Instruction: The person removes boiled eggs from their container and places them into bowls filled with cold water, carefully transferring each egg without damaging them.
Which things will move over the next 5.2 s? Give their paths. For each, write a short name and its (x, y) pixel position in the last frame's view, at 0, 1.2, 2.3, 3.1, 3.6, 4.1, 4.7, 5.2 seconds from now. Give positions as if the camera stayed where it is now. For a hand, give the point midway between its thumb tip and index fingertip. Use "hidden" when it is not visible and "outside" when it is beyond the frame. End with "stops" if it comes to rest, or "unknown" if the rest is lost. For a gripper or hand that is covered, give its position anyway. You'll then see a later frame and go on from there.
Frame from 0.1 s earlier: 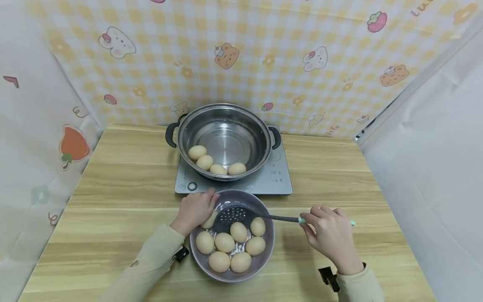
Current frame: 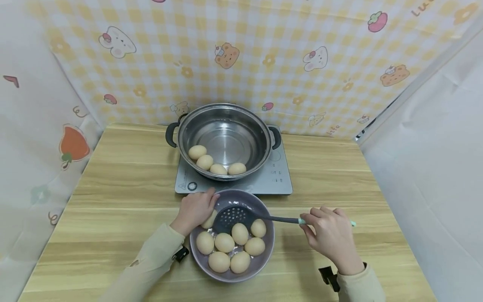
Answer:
gray slotted spoon with mint handle: (281, 220) (288, 220) (295, 149) (291, 141) (292, 138) (297, 141) (295, 200) (281, 213)
light brown egg: (240, 234) (225, 215) (249, 151) (252, 156) (250, 163) stops
right hand: (301, 222) (307, 226) (316, 150) (307, 143) (309, 138) (320, 142) (315, 198) (298, 211)

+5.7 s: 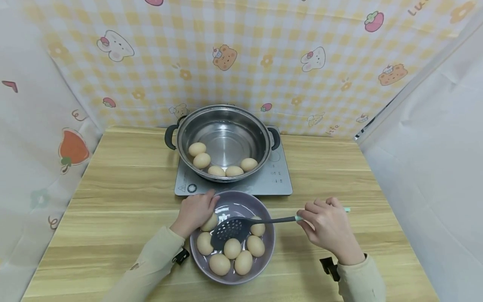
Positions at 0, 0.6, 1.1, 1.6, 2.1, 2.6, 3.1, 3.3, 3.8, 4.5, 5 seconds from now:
gray slotted spoon with mint handle: (279, 221) (278, 223) (278, 223) (288, 216) (298, 200) (295, 170) (277, 154) (271, 147) (257, 137) (244, 125) (238, 120)
light brown egg: (232, 248) (221, 241) (224, 237) (231, 215) (239, 190) (243, 162) (226, 149) (220, 141) (216, 132) (204, 137) (200, 131)
right hand: (297, 219) (296, 224) (297, 224) (310, 221) (320, 205) (318, 173) (296, 154) (290, 147) (281, 134) (259, 124) (256, 120)

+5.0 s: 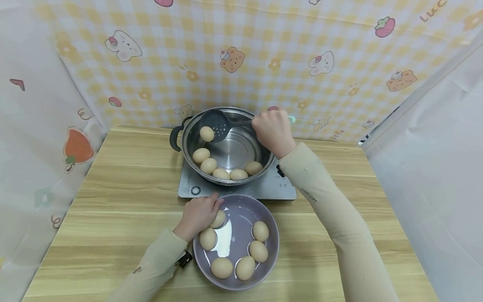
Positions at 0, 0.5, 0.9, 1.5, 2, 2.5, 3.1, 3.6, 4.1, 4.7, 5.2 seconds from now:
gray slotted spoon with mint handle: (245, 123) (246, 121) (272, 131) (301, 205) (292, 235) (284, 239) (278, 247) (272, 239) (277, 227) (286, 217) (287, 215)
light brown egg: (207, 133) (202, 144) stops
light brown egg: (222, 268) (222, 268) (222, 268) (222, 268) (222, 268) (222, 268) (224, 270) (219, 263) (225, 246) (232, 223) (250, 215)
right hand: (263, 124) (265, 118) (288, 134) (331, 213) (311, 238) (301, 242) (297, 251) (291, 239) (297, 227) (308, 219) (309, 218)

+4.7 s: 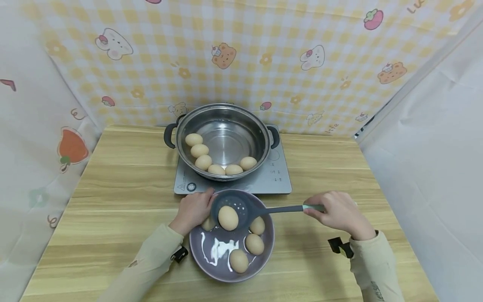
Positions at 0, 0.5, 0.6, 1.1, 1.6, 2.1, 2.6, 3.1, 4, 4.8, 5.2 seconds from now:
gray slotted spoon with mint handle: (281, 210) (281, 209) (281, 211) (279, 210) (285, 205) (293, 153) (290, 135) (291, 134) (292, 133) (300, 136) (289, 189)
light brown egg: (228, 218) (245, 209) (243, 213) (233, 213) (248, 205) (261, 152) (248, 139) (253, 139) (254, 154) stops
right hand: (302, 211) (303, 211) (304, 210) (302, 211) (308, 205) (315, 153) (304, 138) (305, 139) (307, 134) (320, 139) (313, 190)

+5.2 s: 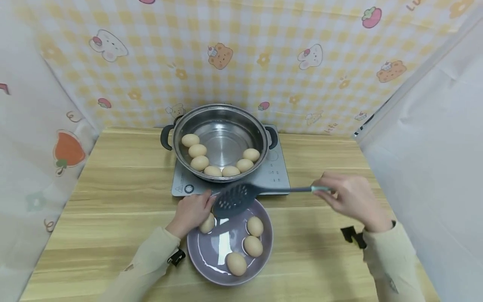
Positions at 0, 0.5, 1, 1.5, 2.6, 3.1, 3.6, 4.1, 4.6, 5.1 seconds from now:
gray slotted spoon with mint handle: (287, 190) (274, 229) (276, 238) (279, 242) (279, 236) (290, 211) (289, 176) (277, 141) (258, 129) (243, 124)
light brown egg: (236, 264) (236, 264) (237, 267) (237, 268) (232, 232) (238, 213) (228, 182) (230, 143) (215, 136) (204, 129)
right hand: (311, 191) (292, 228) (295, 239) (300, 245) (302, 239) (311, 214) (309, 177) (299, 141) (276, 123) (257, 115)

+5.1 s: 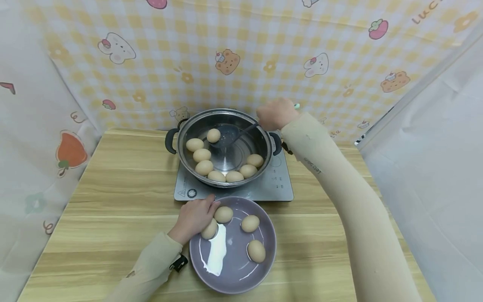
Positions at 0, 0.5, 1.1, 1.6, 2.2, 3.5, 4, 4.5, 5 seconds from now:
gray slotted spoon with mint handle: (249, 129) (240, 122) (238, 120) (238, 120) (254, 106) (302, 204) (296, 217) (296, 230) (282, 242)
light brown egg: (214, 135) (210, 135) (212, 134) (227, 136) stops
light brown egg: (257, 252) (257, 252) (257, 252) (257, 252) (257, 252) (257, 252) (257, 252) (252, 264) (240, 275)
right hand: (264, 121) (251, 117) (247, 118) (249, 114) (263, 103) (326, 212) (312, 217) (315, 228) (303, 239)

